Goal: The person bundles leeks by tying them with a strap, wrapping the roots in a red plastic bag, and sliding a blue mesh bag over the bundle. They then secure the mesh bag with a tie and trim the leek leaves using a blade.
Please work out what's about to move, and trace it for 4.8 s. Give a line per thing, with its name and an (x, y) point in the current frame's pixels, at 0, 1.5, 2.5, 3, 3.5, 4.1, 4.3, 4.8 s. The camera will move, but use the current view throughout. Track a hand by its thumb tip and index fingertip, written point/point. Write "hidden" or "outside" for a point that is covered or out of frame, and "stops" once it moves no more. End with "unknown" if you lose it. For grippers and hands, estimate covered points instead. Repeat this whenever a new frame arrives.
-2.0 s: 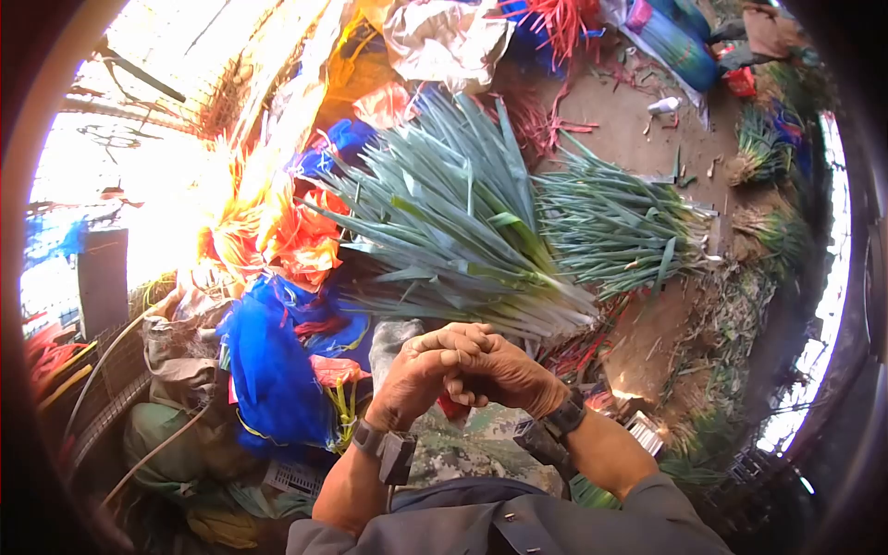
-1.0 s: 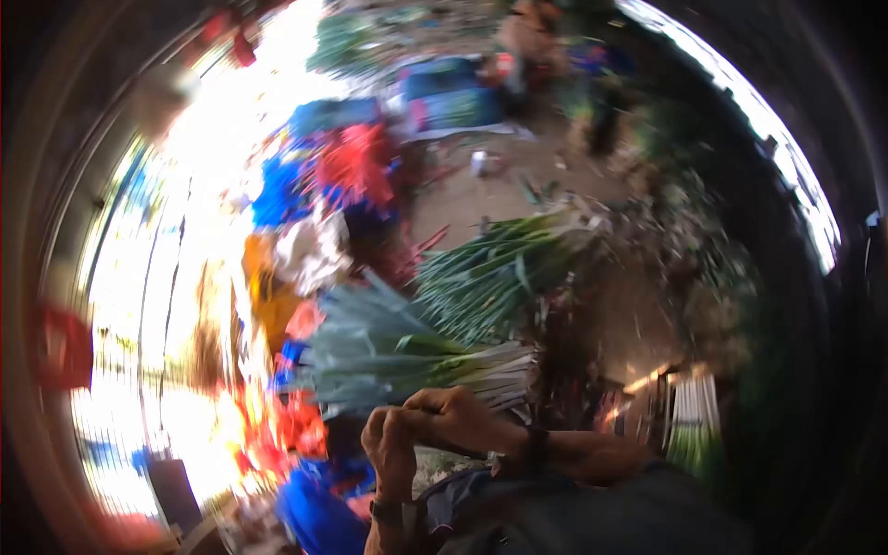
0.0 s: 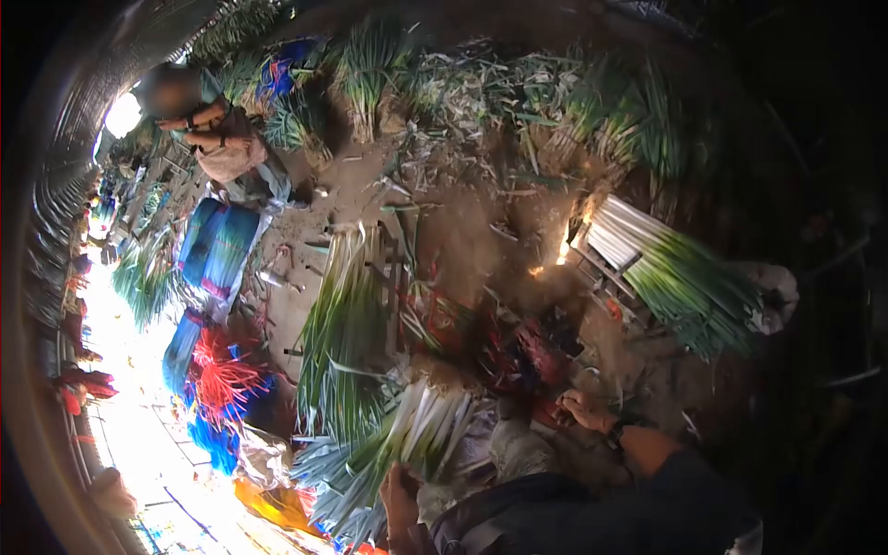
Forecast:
left hand: (404, 468)/(412, 471) (371, 141)/(394, 149) (450, 305)/(450, 307) (472, 286)/(475, 283) (559, 204)/(557, 206) (548, 157)/(543, 158) (555, 151)/(549, 154) (586, 158)/(578, 159)
right hand: (564, 401)/(558, 405) (385, 170)/(391, 183) (453, 161)/(461, 166) (416, 170)/(422, 173) (432, 169)/(435, 169) (428, 179)/(427, 180) (437, 186)/(435, 185) (497, 185)/(492, 187)

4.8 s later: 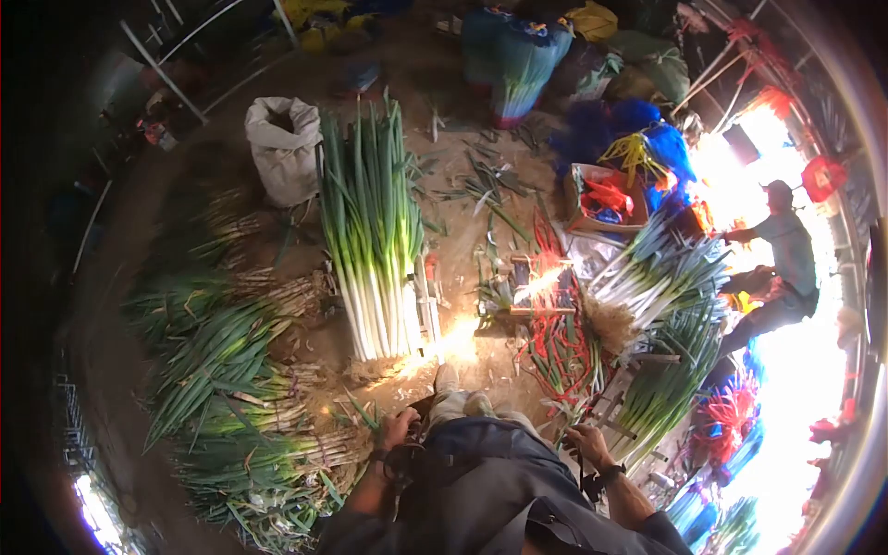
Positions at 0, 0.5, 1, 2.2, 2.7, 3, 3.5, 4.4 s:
pink-red plastic strap: hidden hidden hidden (605, 317) (539, 301) (489, 344) (408, 395) hidden
left hand: (411, 410)/(415, 415) (405, 386)/(411, 393) (484, 307)/(486, 314) (540, 302)/(541, 310) (522, 285)/(527, 282) (422, 347)/(424, 341) (323, 415)/(324, 412) (354, 348)/(354, 346)
right hand: (568, 429)/(565, 433) (587, 390)/(581, 393) (635, 340)/(631, 352) (603, 320)/(597, 321) (571, 322)/(567, 329) (549, 341)/(545, 344) (496, 368)/(496, 368) (449, 340)/(445, 339)

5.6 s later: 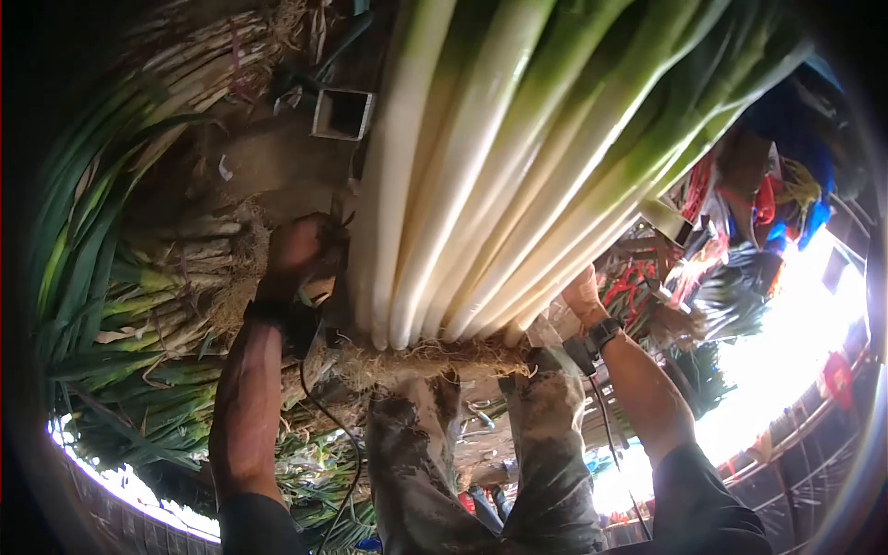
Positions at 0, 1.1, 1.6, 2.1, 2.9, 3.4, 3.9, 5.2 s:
pink-red plastic strap: hidden (381, 336) (385, 317) (402, 319) (357, 297) (355, 330) (353, 316) (322, 316)
left hand: (346, 239)/(334, 228) (410, 377)/(408, 372) (464, 374)/(457, 362) (495, 360)/(499, 354) (396, 346)/(417, 331) (353, 358)/(376, 346) (355, 328)/(390, 332) (320, 348)/(347, 351)
right hand: (557, 256)/(551, 254) (500, 366)/(497, 353) (430, 341)/(448, 331) (454, 362)/(477, 339) (374, 345)/(399, 330) (367, 352)/(380, 342) (370, 349)/(397, 347) (361, 348)/(377, 331)

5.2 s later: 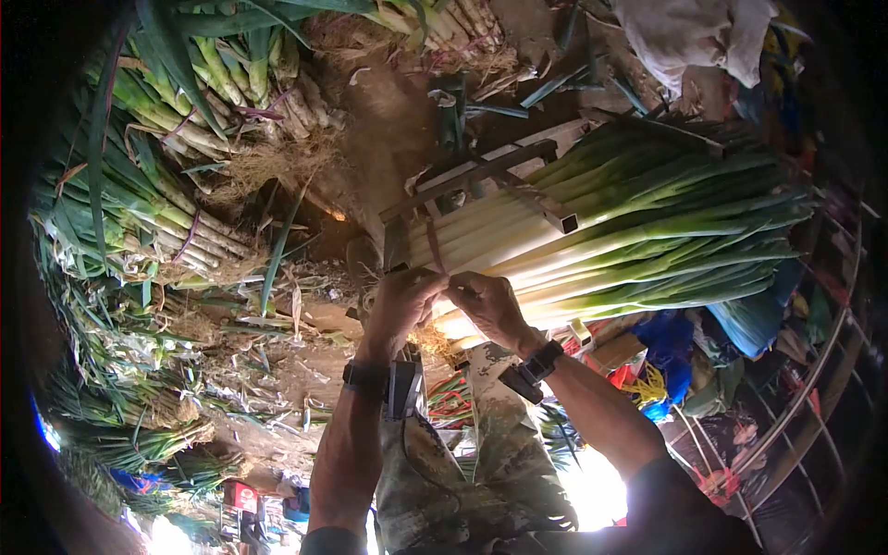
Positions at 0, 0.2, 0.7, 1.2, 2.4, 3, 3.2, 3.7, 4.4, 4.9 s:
pink-red plastic strap: (438, 259) (439, 259) (439, 256) (440, 258) (447, 284) (460, 304) (452, 294) (426, 245) (413, 245) (424, 242)
left hand: (442, 276)/(444, 289) (434, 277)/(435, 288) (446, 273)/(451, 293) (440, 297)/(436, 286) (430, 223)/(419, 224) (435, 230)/(437, 230) (424, 228)/(429, 227) (422, 220)/(430, 226) (411, 227)/(420, 232) (431, 215)/(441, 225)
right hand: (446, 293)/(448, 290) (448, 282)/(451, 290) (451, 281)/(456, 302) (446, 289)/(443, 296) (477, 401)/(489, 399) (458, 289)/(457, 281) (444, 266)/(442, 253) (443, 257)/(431, 258) (408, 258)/(418, 262) (441, 242)/(434, 243)

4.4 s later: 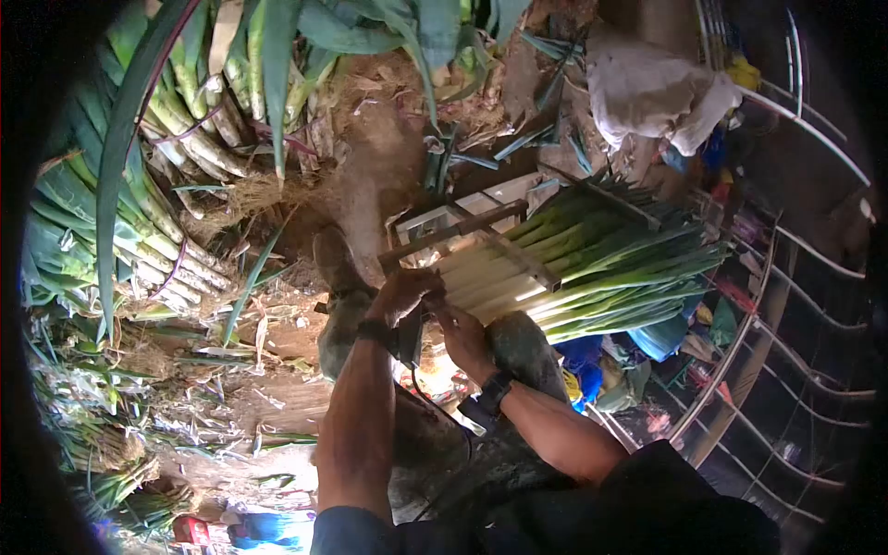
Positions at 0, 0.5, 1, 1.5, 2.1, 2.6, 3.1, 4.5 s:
pink-red plastic strap: (436, 297) (442, 294) (457, 308) (451, 296) (445, 283) (446, 285) (449, 303) (455, 317)
left hand: (434, 281)/(440, 285) (444, 269)/(449, 276) (460, 287)/(459, 285) (440, 277)/(433, 276) (437, 263)/(439, 268) (445, 272)/(449, 273) (449, 272)/(448, 271) (453, 262)/(454, 259)
right hand: (437, 310)/(435, 310) (467, 298)/(455, 297) (469, 298)/(465, 301) (454, 332)/(446, 322) (459, 296)/(448, 297) (458, 292)/(447, 290) (460, 325)/(455, 321) (465, 347)/(464, 343)

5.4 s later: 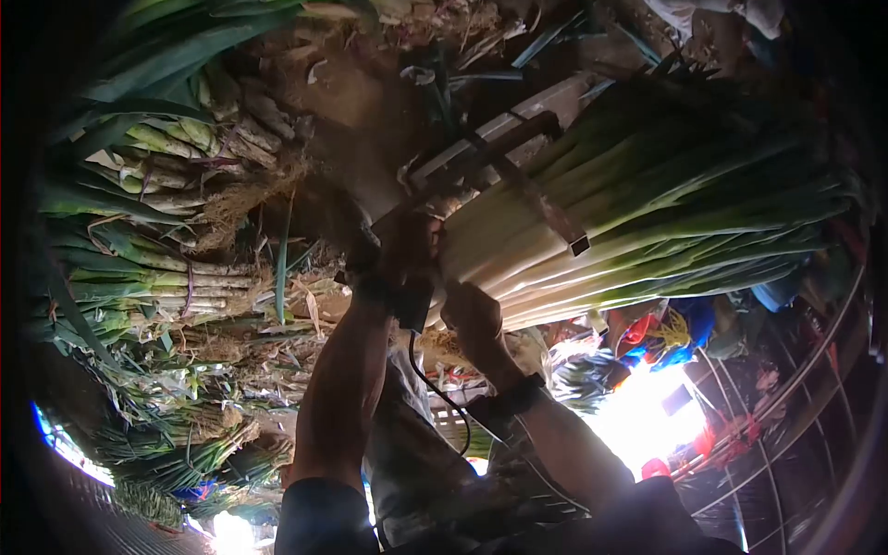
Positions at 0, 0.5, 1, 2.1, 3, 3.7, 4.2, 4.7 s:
pink-red plastic strap: (440, 277) (443, 284) (444, 289) (456, 314) (439, 281) (450, 296) stops
left hand: (433, 221)/(442, 221) (428, 220)/(432, 231) (426, 257)/(428, 264) (435, 284)/(439, 273) (432, 278)/(430, 269) (430, 277)/(428, 269) (393, 275)/(395, 264) (437, 348)/(432, 338)
right hand: (449, 286)/(451, 300) (470, 272)/(466, 306) (462, 259)/(452, 267) (432, 282)/(433, 281) (437, 281)/(442, 268) (439, 278)/(444, 269) (489, 350)/(492, 339) outside

